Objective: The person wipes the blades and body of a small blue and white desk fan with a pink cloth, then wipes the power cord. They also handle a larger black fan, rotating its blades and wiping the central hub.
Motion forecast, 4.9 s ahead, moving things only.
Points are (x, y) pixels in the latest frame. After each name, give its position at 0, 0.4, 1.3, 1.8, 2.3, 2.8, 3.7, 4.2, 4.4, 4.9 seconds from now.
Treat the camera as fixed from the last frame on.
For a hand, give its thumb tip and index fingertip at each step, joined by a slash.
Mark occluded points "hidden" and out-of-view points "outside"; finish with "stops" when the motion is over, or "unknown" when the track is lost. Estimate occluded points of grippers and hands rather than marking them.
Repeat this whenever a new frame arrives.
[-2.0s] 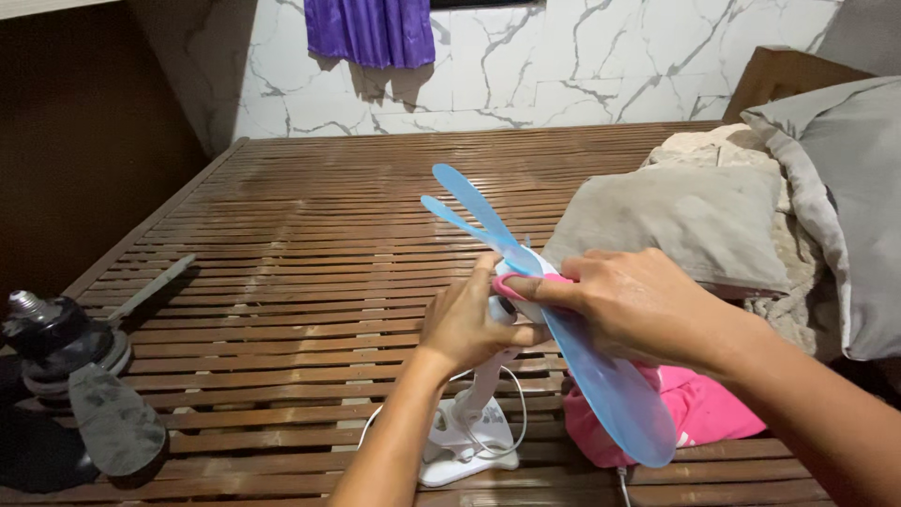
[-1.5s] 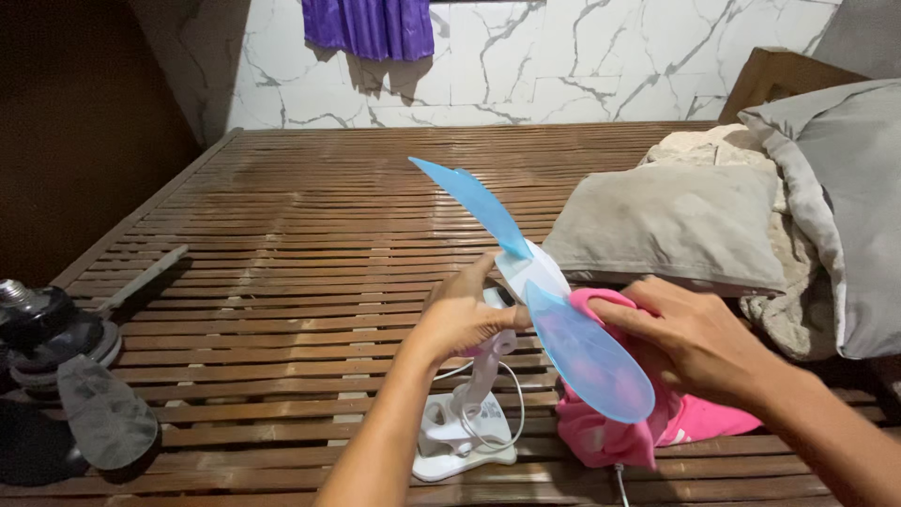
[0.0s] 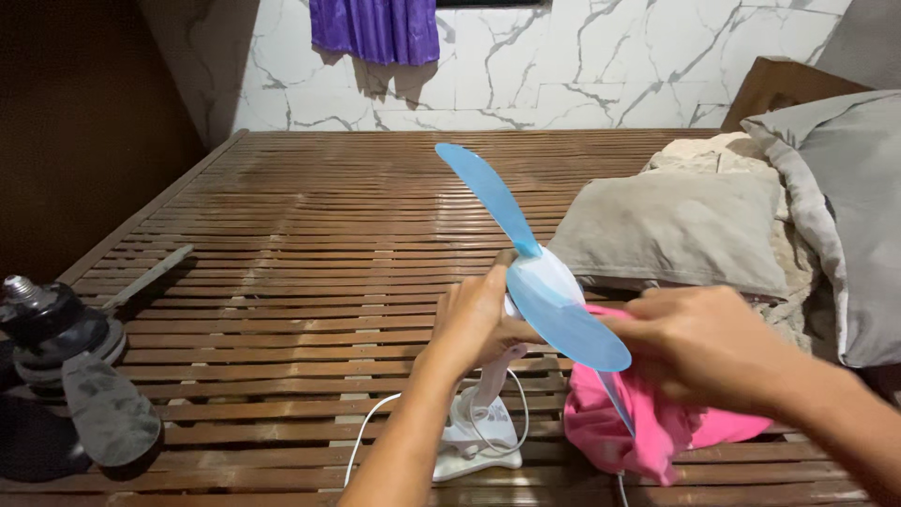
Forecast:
blue and white desk fan: (532, 289) (531, 288) (528, 282) (530, 283) (529, 278) (527, 282) (531, 280) (529, 283) (524, 280) (515, 269)
pink cloth: (645, 411) (658, 405) (676, 400) (674, 399) (679, 398) (668, 399) (647, 422) (629, 425) (643, 398) (755, 408)
left hand: (548, 340)/(514, 251) (546, 344)/(518, 261) (552, 341)/(544, 295) (550, 337)/(542, 286) (552, 336)/(541, 286) (539, 330)/(513, 259) (538, 315)/(521, 251) (541, 325)/(512, 248) (537, 318)/(512, 247) (532, 312)/(501, 238)
right hand: (639, 370)/(586, 321) (598, 338)/(529, 262) (617, 331)/(565, 309) (633, 322)/(538, 312) (616, 329)/(526, 299) (632, 334)/(544, 296) (634, 357)/(591, 318) (602, 348)/(589, 324) (650, 343)/(589, 292) (820, 339)/(776, 249)

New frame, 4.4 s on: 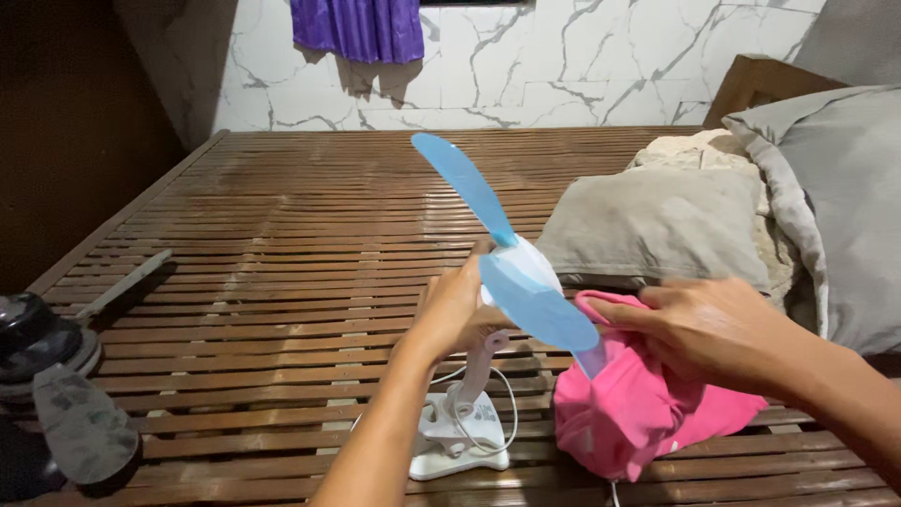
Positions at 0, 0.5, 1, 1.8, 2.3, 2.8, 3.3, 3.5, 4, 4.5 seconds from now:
pink cloth: (633, 394) (743, 401) (654, 417) (645, 421) (620, 444) (634, 336) (632, 396) (632, 397) (637, 420) (579, 351)
left hand: (526, 317)/(499, 246) (520, 311)/(488, 237) (518, 293)/(501, 244) (519, 311)/(500, 252) stops
right hand: (639, 339)/(577, 290) (804, 330)/(760, 243) (577, 327)/(513, 266) (596, 335)/(561, 287) (587, 344)/(583, 322) (602, 251)/(611, 230) (599, 329)/(549, 308) (617, 345)/(564, 327) (600, 371)/(552, 348) (613, 387)/(548, 375)

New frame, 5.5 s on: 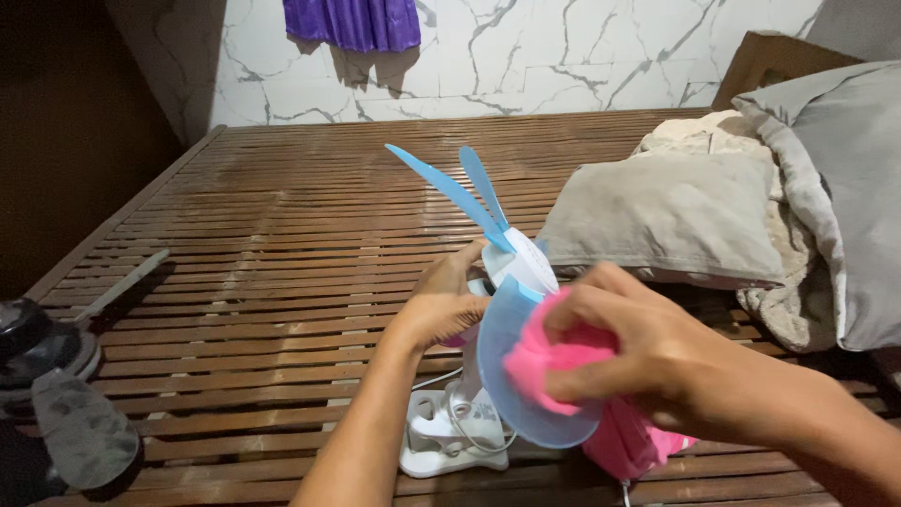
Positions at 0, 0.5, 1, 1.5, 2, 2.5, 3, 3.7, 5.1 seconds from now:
blue and white desk fan: (512, 268) (508, 267) (505, 278) (513, 266) (507, 264) (511, 266) (500, 260) (503, 276) (498, 278)
pink cloth: (570, 355) (637, 396) (632, 394) (621, 423) (625, 416) (637, 412) (748, 431) (642, 407) (636, 414)
left hand: (514, 309)/(507, 249) (518, 309)/(514, 248) (514, 299)/(491, 245) (527, 310)/(513, 257) (526, 310)/(520, 257) (531, 323)/(520, 266) (519, 298)/(490, 238) (516, 297)/(473, 239) (514, 312)/(504, 269)
right hand: (620, 388)/(556, 391) (623, 327)/(556, 316) (561, 287)/(501, 256) (580, 322)/(513, 278) (576, 329)/(516, 289) (573, 322)/(526, 298) (793, 314)/(726, 286) (557, 274)/(484, 251) (592, 310)/(500, 273)

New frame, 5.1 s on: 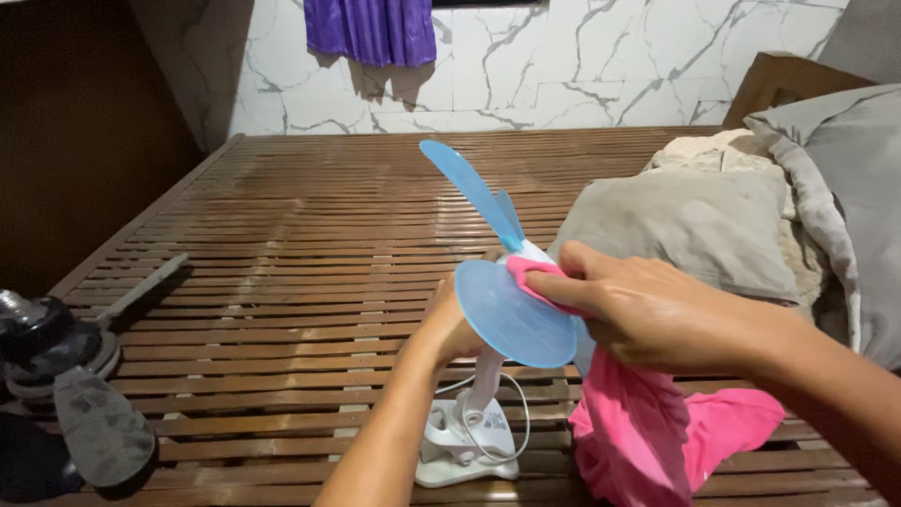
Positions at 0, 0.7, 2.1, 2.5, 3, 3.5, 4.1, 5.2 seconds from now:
blue and white desk fan: (510, 284) (516, 274) (516, 275) (518, 270) (516, 271) (513, 266) (512, 256) (514, 274)
pink cloth: (648, 420) (650, 398) (645, 425) (650, 421) (680, 402) (665, 425) (668, 428) (643, 423)
left hand: (526, 318)/(515, 275) (531, 314)/(524, 278) (535, 320)/(512, 241) (545, 320)/(527, 270) (532, 311)/(498, 247) (537, 321)/(508, 254) (538, 324)/(499, 239) (518, 318)/(508, 253)
right hand: (605, 317)/(514, 278) (657, 333)/(601, 311) (608, 333)/(550, 303) (644, 330)/(546, 308) (671, 302)/(599, 279) (589, 307)/(505, 293) (573, 292)/(502, 279) (596, 346)/(550, 322)

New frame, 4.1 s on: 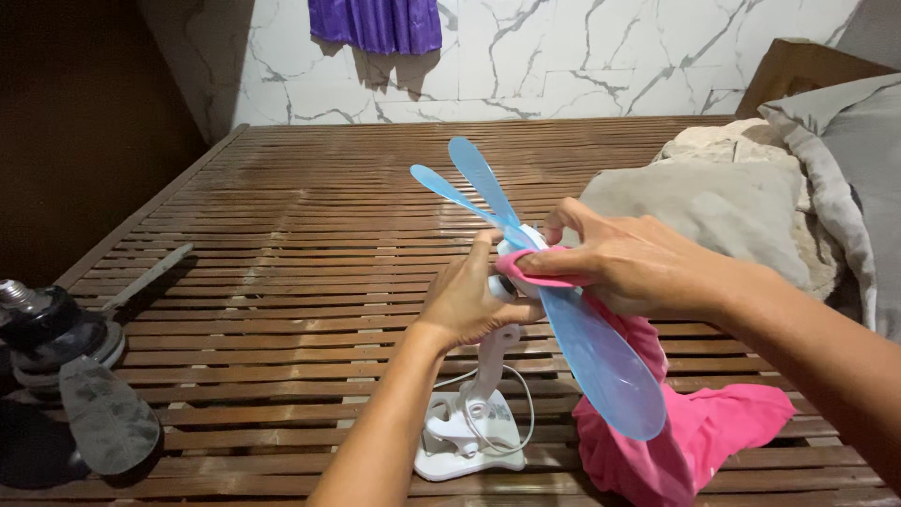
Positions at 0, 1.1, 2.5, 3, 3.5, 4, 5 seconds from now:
blue and white desk fan: (518, 248) (521, 266) (513, 260) (535, 268) (508, 253) stops
pink cloth: (676, 420) (649, 415) (643, 398) (645, 402) (733, 311) (682, 353) (648, 387)
left hand: (544, 316)/(506, 231) (525, 310)/(514, 245) (543, 305)/(507, 249) (550, 323)/(527, 260) (529, 287)/(490, 225) (528, 280)/(504, 243) (537, 304)/(499, 237)
right hand: (580, 284)/(508, 271) (603, 338)/(557, 314) (625, 317)/(554, 286) (627, 317)/(545, 300) (824, 200)/(758, 151) (699, 262)/(602, 226) (593, 287)/(517, 249)

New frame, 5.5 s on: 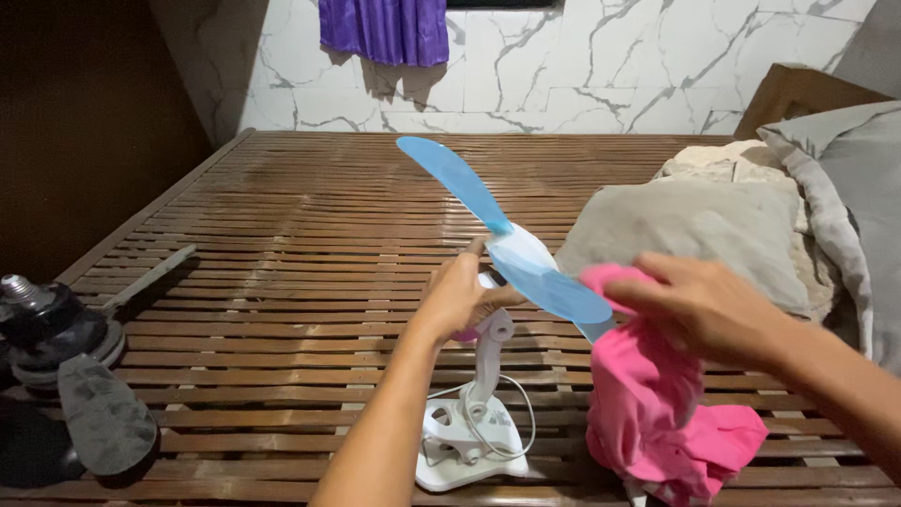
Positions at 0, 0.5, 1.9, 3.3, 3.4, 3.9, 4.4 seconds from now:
blue and white desk fan: (514, 259) (514, 258) (509, 258) (554, 255) (555, 255) (531, 250) (550, 254)
pink cloth: (650, 394) (654, 420) (725, 334) (686, 418) (685, 419) (607, 436) (659, 427)
left hand: (530, 300)/(497, 242) (530, 309)/(489, 233) (527, 291)/(497, 244) (529, 278)/(534, 242) (500, 249)/(508, 240) (446, 292)/(461, 288) (416, 268)/(497, 278)
right hand: (634, 328)/(585, 286) (573, 296)/(571, 285) (790, 230)/(739, 194) (540, 323)/(547, 300) (531, 315)/(540, 296) (551, 300)/(550, 285) (474, 379)/(477, 347)

